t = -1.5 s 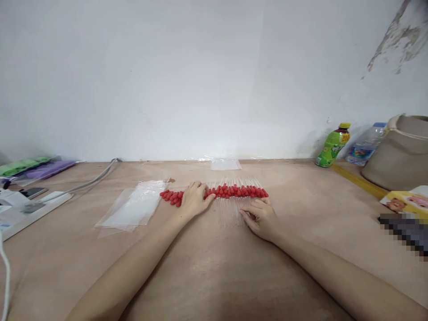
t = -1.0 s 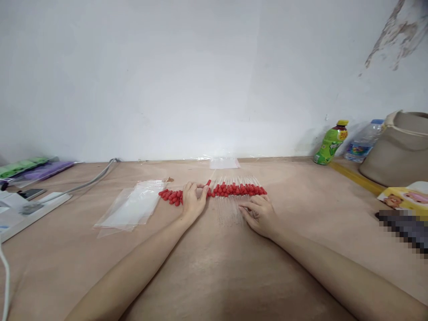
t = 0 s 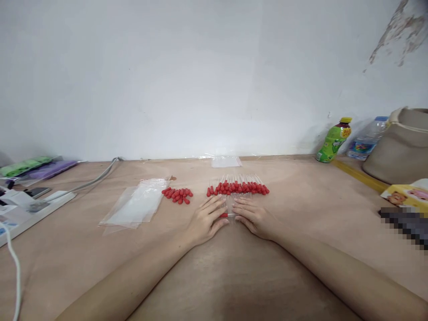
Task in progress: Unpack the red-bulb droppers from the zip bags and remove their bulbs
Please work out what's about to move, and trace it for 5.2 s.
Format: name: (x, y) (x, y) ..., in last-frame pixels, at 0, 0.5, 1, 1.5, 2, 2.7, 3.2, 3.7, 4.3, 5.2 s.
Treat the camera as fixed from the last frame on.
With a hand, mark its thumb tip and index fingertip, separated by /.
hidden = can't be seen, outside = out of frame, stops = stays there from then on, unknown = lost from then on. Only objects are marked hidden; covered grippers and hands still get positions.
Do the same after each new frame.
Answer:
red dropper bulb: (224, 216) (224, 217) (225, 219) (225, 221) (199, 200) (169, 177) (162, 188) hidden hidden hidden
clear glass dropper tube: (233, 215) (232, 216) (231, 220) (232, 222) (236, 214) (234, 203) hidden hidden hidden hidden
red dropper bulb: (209, 193) (209, 193) (209, 193) (209, 193) (209, 193) (209, 193) (209, 193) (209, 193) (209, 193) (222, 215)
left hand: (226, 220)/(229, 208) (228, 220)/(232, 211) (226, 223)/(233, 217) (225, 224)/(230, 223) (218, 221)/(223, 218) (170, 178)/(169, 175) (173, 187)/(168, 188) (191, 191)/(190, 194) (208, 193)/(204, 195) (215, 217)/(219, 214)
right hand: (238, 218)/(231, 212) (236, 219)/(228, 211) (236, 224)/(230, 221) (238, 225)/(230, 221) (246, 218)/(238, 215) (234, 200)/(232, 202) (221, 215)/(228, 209) (228, 207)/(231, 208) (245, 206)/(250, 215) (240, 219)/(232, 213)

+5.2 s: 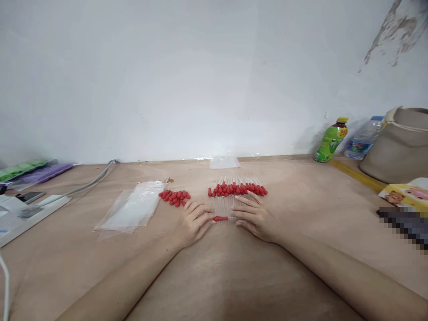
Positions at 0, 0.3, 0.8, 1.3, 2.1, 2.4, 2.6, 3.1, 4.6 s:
red dropper bulb: (220, 218) (221, 221) (224, 220) (223, 222) (222, 226) (222, 228) (206, 218) (164, 178) hidden
clear glass dropper tube: (233, 218) (231, 221) (230, 220) (230, 225) (230, 227) (230, 227) (242, 212) (235, 199) hidden
left hand: (213, 220)/(217, 216) (225, 227)/(228, 214) (227, 224)/(230, 215) (225, 227)/(230, 222) (223, 229)/(226, 227) (221, 229)/(225, 227) (208, 220)/(211, 218) (165, 181)/(168, 176) (201, 194)/(198, 195)
right hand: (238, 221)/(231, 215) (237, 221)/(229, 216) (235, 223)/(226, 217) (237, 227)/(230, 226) (239, 229)/(231, 225) (243, 229)/(234, 225) (250, 218)/(242, 214) (237, 201)/(229, 198) (237, 210)/(239, 210)

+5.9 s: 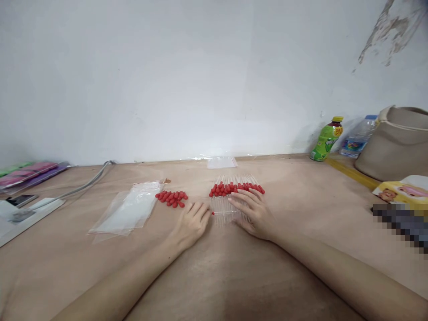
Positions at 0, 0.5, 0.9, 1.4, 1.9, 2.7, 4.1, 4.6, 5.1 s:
red dropper bulb: (212, 213) (214, 218) (219, 220) (218, 222) (218, 224) (172, 190) hidden hidden hidden
clear glass dropper tube: (226, 212) (224, 218) (225, 220) (225, 222) (226, 224) (237, 204) (237, 200) hidden hidden
left hand: (210, 214)/(210, 212) (217, 221)/(218, 212) (220, 223)/(224, 213) (219, 224)/(224, 220) (218, 226)/(223, 223) (178, 190)/(182, 185) (185, 208)/(181, 203) (212, 221)/(212, 203) (216, 236)/(213, 199)
right hand: (235, 218)/(230, 201) (231, 219)/(226, 217) (228, 225)/(223, 216) (231, 223)/(225, 223) (236, 226)/(227, 223) (247, 210)/(239, 202) (245, 205)/(240, 205) (219, 210)/(216, 206) (213, 228)/(212, 209)

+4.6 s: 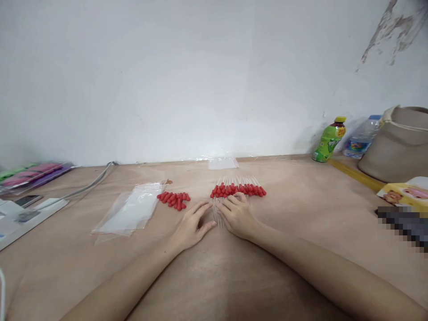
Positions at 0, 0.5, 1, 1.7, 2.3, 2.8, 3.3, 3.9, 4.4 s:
red dropper bulb: hidden hidden hidden (204, 187) (215, 216) (220, 219) (221, 223) (221, 227) (191, 191)
clear glass dropper tube: hidden hidden hidden hidden (231, 217) (228, 219) (228, 225) (229, 226) (245, 199)
left hand: (213, 222)/(213, 205) (217, 238)/(214, 200) (208, 200)/(207, 195) (202, 191)/(202, 195) (210, 220)/(212, 222) (222, 226)/(226, 212) (223, 226)/(227, 222) (222, 230)/(226, 228) (188, 195)/(193, 190)
right hand: (220, 211)/(217, 207) (214, 230)/(213, 210) (241, 217)/(237, 214) (244, 212)/(241, 212) (238, 220)/(233, 206) (235, 221)/(229, 217) (233, 225)/(227, 223) (239, 229)/(232, 227) (252, 204)/(245, 199)

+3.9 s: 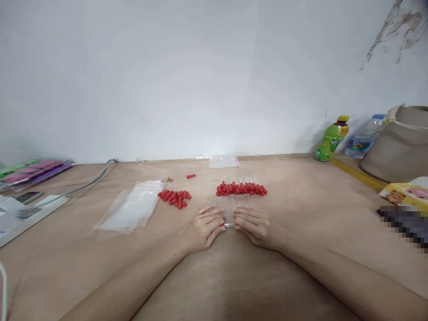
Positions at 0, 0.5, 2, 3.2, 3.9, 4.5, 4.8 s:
red dropper bulb: (222, 226) (192, 189) hidden hidden hidden hidden hidden
clear glass dropper tube: (230, 225) (246, 197) (246, 209) hidden hidden hidden hidden
red dropper bulb: (191, 177) (191, 177) (191, 177) (216, 215) (225, 218) (231, 221) (229, 224)
clear glass dropper tube: (201, 173) (201, 173) (201, 173) (234, 214) (233, 218) (235, 222) (234, 224)
left hand: (222, 228)/(227, 226) (189, 193)/(194, 188) (181, 176)/(182, 176) (214, 218)/(217, 214) (228, 225)/(230, 213) (229, 225)/(234, 220) (228, 225)/(232, 222)
right hand: (240, 227)/(233, 225) (253, 203)/(246, 198) (247, 202)/(245, 204) (241, 218)/(236, 204) (238, 220)/(233, 217) (235, 224)/(231, 225) (237, 225)/(233, 225)

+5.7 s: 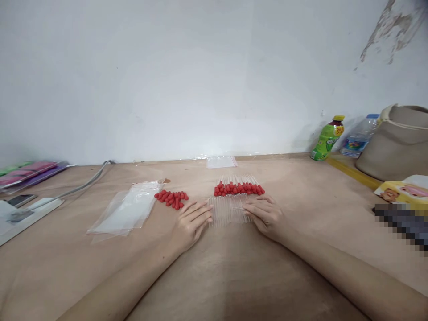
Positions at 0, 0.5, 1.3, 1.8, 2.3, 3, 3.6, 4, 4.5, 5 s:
red dropper bulb: (196, 203) (169, 181) hidden hidden hidden hidden hidden hidden hidden hidden
clear glass dropper tube: (242, 210) (242, 198) (241, 210) hidden hidden hidden hidden hidden hidden hidden
red dropper bulb: hidden hidden hidden hidden hidden (213, 189) (219, 222) (221, 224) hidden hidden
left hand: (209, 219)/(216, 216) (172, 182)/(175, 177) (182, 196)/(187, 196) (192, 202)/(190, 194) (222, 183)/(214, 184) (214, 190)/(210, 195) (215, 224)/(212, 222) (222, 229)/(227, 218) (222, 228)/(228, 221) (220, 229)/(225, 225)
right hand: (246, 214)/(241, 211) (246, 202)/(242, 202) (235, 212)/(236, 207) (233, 215)/(236, 205) (249, 200)/(249, 205) (250, 201)/(249, 189) (237, 223)/(231, 218) (234, 225)/(227, 221) (231, 227)/(224, 224) (232, 228)/(228, 229)

